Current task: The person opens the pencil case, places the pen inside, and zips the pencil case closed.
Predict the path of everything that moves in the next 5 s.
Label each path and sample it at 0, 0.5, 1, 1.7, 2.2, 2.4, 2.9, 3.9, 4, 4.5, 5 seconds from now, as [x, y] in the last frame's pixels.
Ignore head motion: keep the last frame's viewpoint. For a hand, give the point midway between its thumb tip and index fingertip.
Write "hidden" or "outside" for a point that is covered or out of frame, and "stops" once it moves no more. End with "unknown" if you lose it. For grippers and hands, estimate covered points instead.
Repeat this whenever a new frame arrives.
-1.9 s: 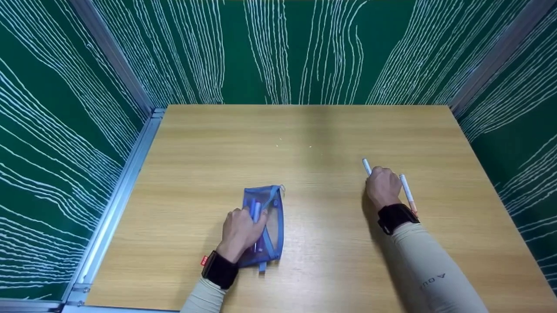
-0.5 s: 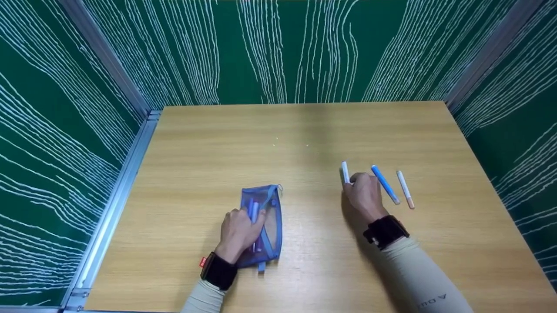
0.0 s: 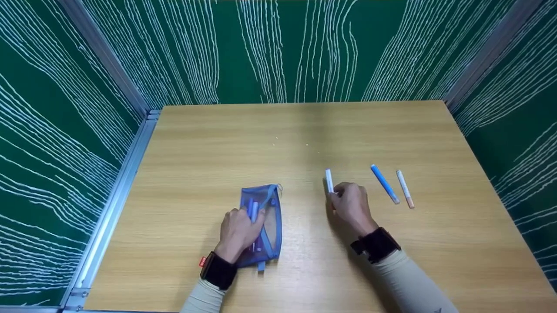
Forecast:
white marker with red end: [332, 190] [312, 205] [289, 216] [270, 226] stops
right hand: [342, 192] [323, 206] [301, 220] [282, 227] [280, 228] [283, 226] [292, 217] [325, 201] [330, 199] [354, 188] [378, 176]

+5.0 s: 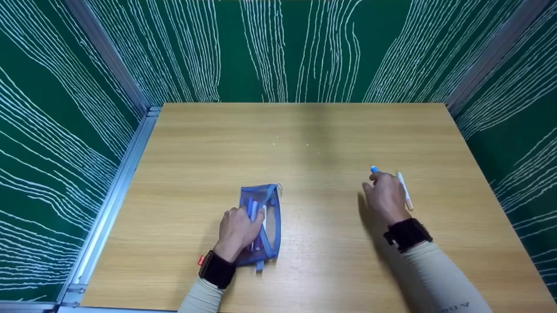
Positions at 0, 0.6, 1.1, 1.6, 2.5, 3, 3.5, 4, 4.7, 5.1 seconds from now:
blue marker: [383, 183] [384, 185] [384, 185] [382, 186] [371, 185] [357, 191] [343, 199] [328, 207] [303, 218] [285, 226]
right hand: [378, 178] [394, 181] [397, 184] [395, 185] [380, 185] [365, 188] [352, 195] [336, 204] [312, 215] [294, 223]

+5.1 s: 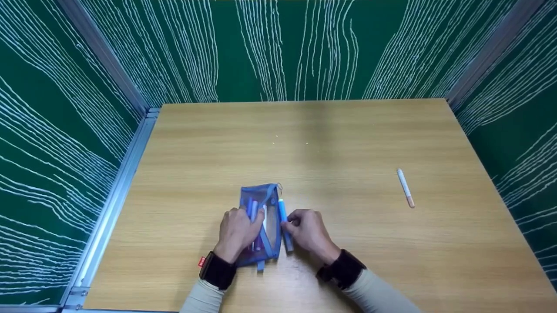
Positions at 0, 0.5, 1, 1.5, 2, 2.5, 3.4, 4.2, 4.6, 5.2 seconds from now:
blue marker: [285, 226] [269, 225] [263, 226] stops
right hand: [295, 222] [279, 223] [276, 224] [279, 222] [299, 211] [328, 200] [370, 183] [401, 172] [408, 180] [409, 183]

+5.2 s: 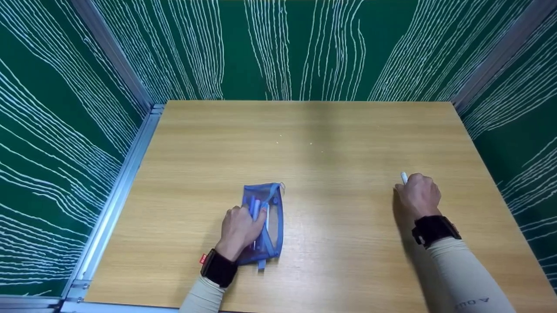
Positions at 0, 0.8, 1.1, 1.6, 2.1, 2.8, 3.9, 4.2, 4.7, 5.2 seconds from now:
white marker with peach end: [410, 191] [411, 192] [411, 192] [411, 193] [399, 193] [371, 194] [330, 203] [321, 206] [305, 211] [286, 216]
right hand: [413, 187] [425, 187] [424, 189] [423, 191] [410, 191] [381, 190] [340, 199] [331, 202] [315, 207] [297, 211]

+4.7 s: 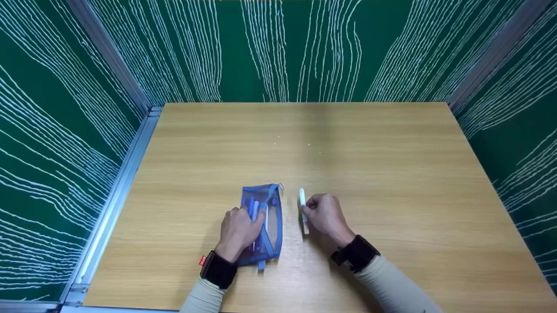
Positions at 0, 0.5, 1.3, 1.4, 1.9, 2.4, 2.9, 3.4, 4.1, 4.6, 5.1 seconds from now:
white marker with peach end: [304, 211] [285, 216] [269, 223] [269, 223] [270, 223] [273, 223] [273, 223] [273, 223] hidden hidden hidden
left hand: [268, 214] [268, 213] [268, 213] [268, 213] [269, 212] [269, 213] [273, 212] [277, 211] [270, 191] [281, 180] [291, 181]
right hand: [314, 207] [295, 212] [285, 217] [285, 217] [289, 215] [295, 213] [300, 211] [304, 211] [307, 216] stops

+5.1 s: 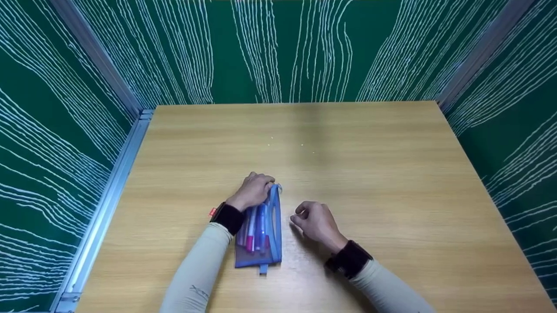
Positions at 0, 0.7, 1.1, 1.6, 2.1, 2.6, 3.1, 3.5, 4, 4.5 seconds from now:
right hand: [304, 216] [297, 189] [292, 180] [292, 189] [294, 192] [293, 194] [293, 195] [294, 197] [291, 200] [292, 204]

